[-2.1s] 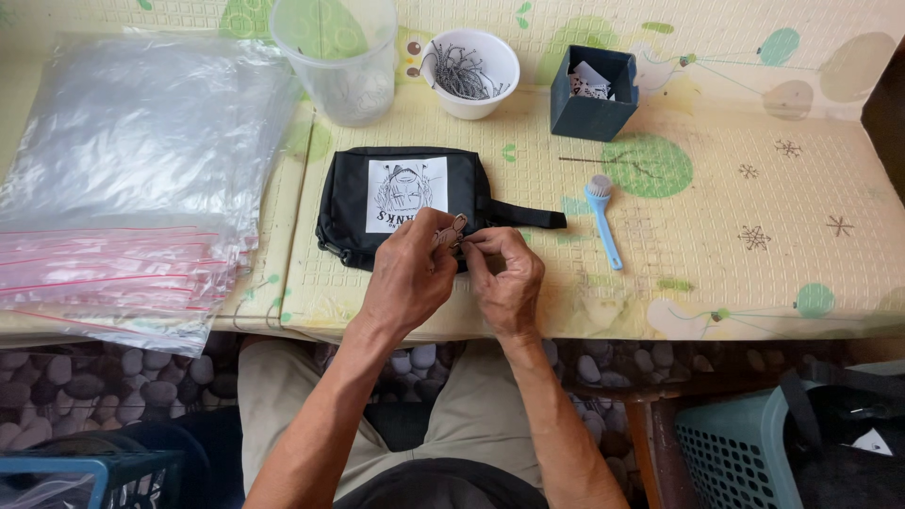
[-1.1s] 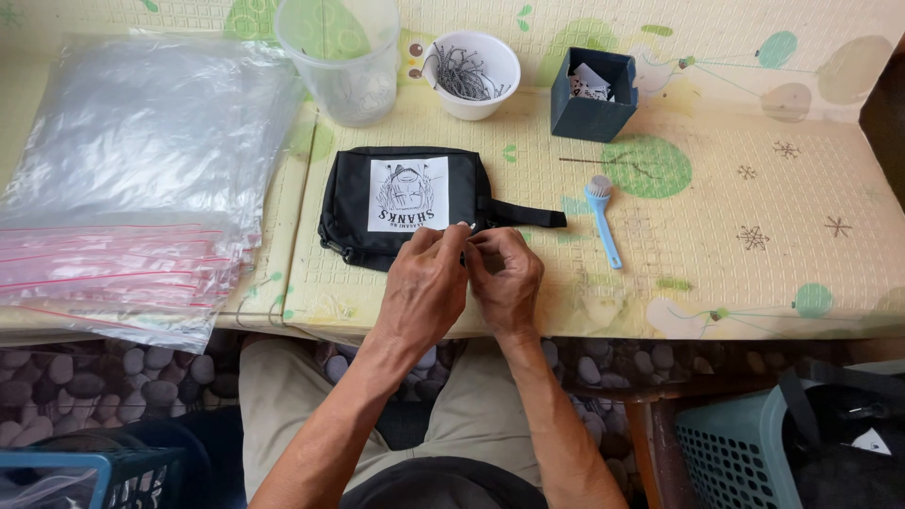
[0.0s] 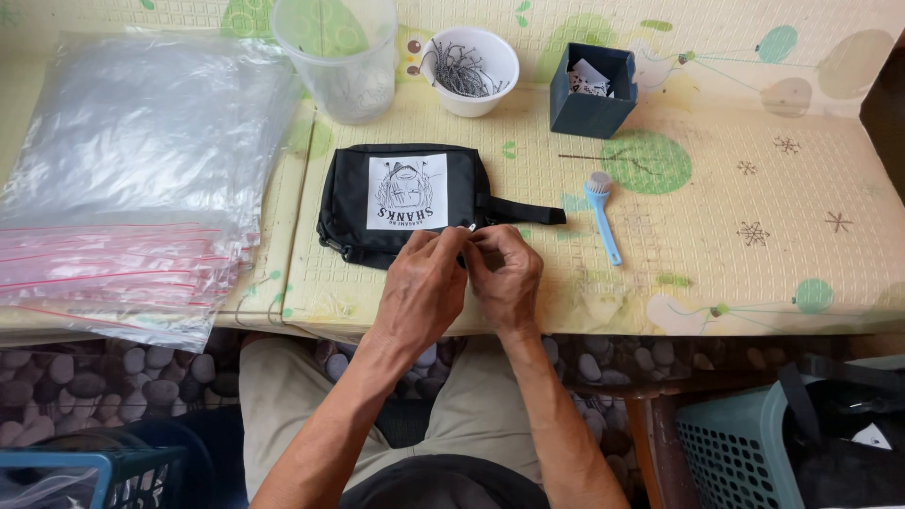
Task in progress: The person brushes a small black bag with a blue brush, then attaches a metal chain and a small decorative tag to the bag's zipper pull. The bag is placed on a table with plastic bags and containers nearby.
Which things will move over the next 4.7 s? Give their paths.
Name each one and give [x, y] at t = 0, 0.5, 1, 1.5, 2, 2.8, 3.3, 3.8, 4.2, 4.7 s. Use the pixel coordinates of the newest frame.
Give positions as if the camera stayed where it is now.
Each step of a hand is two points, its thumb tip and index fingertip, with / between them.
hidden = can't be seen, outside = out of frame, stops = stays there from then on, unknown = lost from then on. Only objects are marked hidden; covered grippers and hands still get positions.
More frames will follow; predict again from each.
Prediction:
small dark red and white decorative tag: [468, 232] [460, 231] [460, 215] [447, 202] [448, 203] [434, 197] [447, 240] [460, 245] [459, 257] [465, 262]
left hand: [453, 260]/[468, 242] [445, 256]/[462, 225] [450, 239]/[457, 244] [450, 240]/[445, 238] [446, 241]/[443, 238] [429, 233]/[430, 227] [443, 255]/[450, 230] [451, 262]/[462, 238] [459, 271]/[468, 239] [442, 247]/[463, 239]

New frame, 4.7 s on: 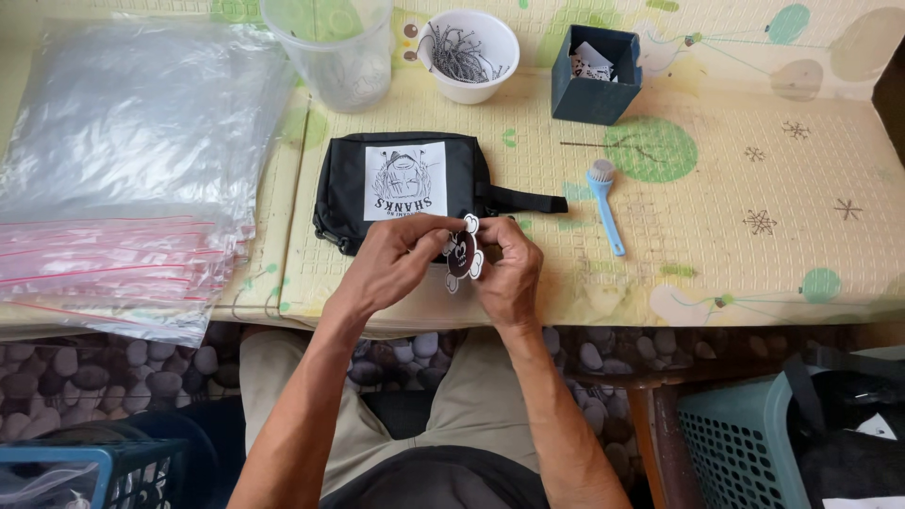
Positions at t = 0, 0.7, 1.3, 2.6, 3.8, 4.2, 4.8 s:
small dark red and white decorative tag: [462, 253] [465, 251] [459, 259] [453, 262] [452, 253] [456, 249] [434, 228]
left hand: [438, 238]/[461, 230] [447, 232]/[449, 210] [446, 221]/[464, 221] [457, 223]/[468, 223] [448, 234]/[449, 234] [453, 235]/[455, 221] [435, 263]/[449, 219]
right hand: [461, 234]/[471, 247] [464, 233]/[469, 243] [475, 229]/[474, 235] [490, 228]/[478, 230] [456, 234]/[462, 212] [462, 230]/[467, 214] [458, 233]/[456, 233]

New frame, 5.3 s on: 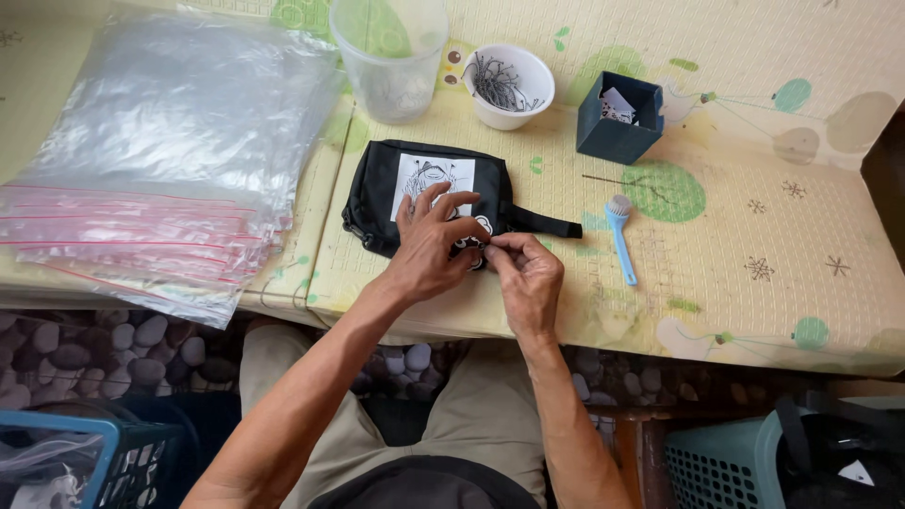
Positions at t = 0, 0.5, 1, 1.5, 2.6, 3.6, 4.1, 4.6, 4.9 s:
left hand: [478, 254]/[486, 243] [479, 252]/[484, 247] [482, 253]/[480, 249] [479, 248]/[479, 248] [475, 243]/[473, 244] stops

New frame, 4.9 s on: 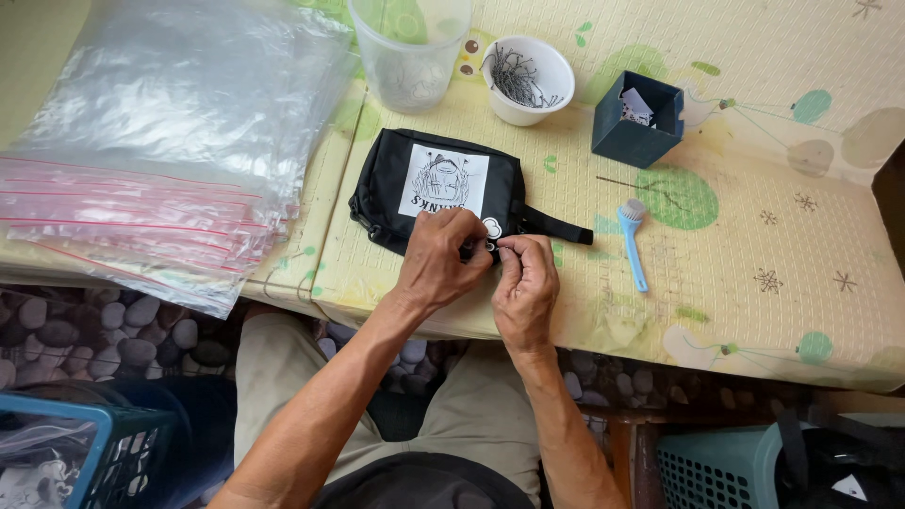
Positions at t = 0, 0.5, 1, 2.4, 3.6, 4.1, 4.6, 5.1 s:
right hand: [507, 243]/[500, 244] [506, 242]/[506, 231] [500, 261]/[515, 238] [504, 268]/[503, 252] [490, 247]/[505, 231] [487, 238]/[504, 237] [486, 245]/[508, 243] [498, 246]/[508, 242]

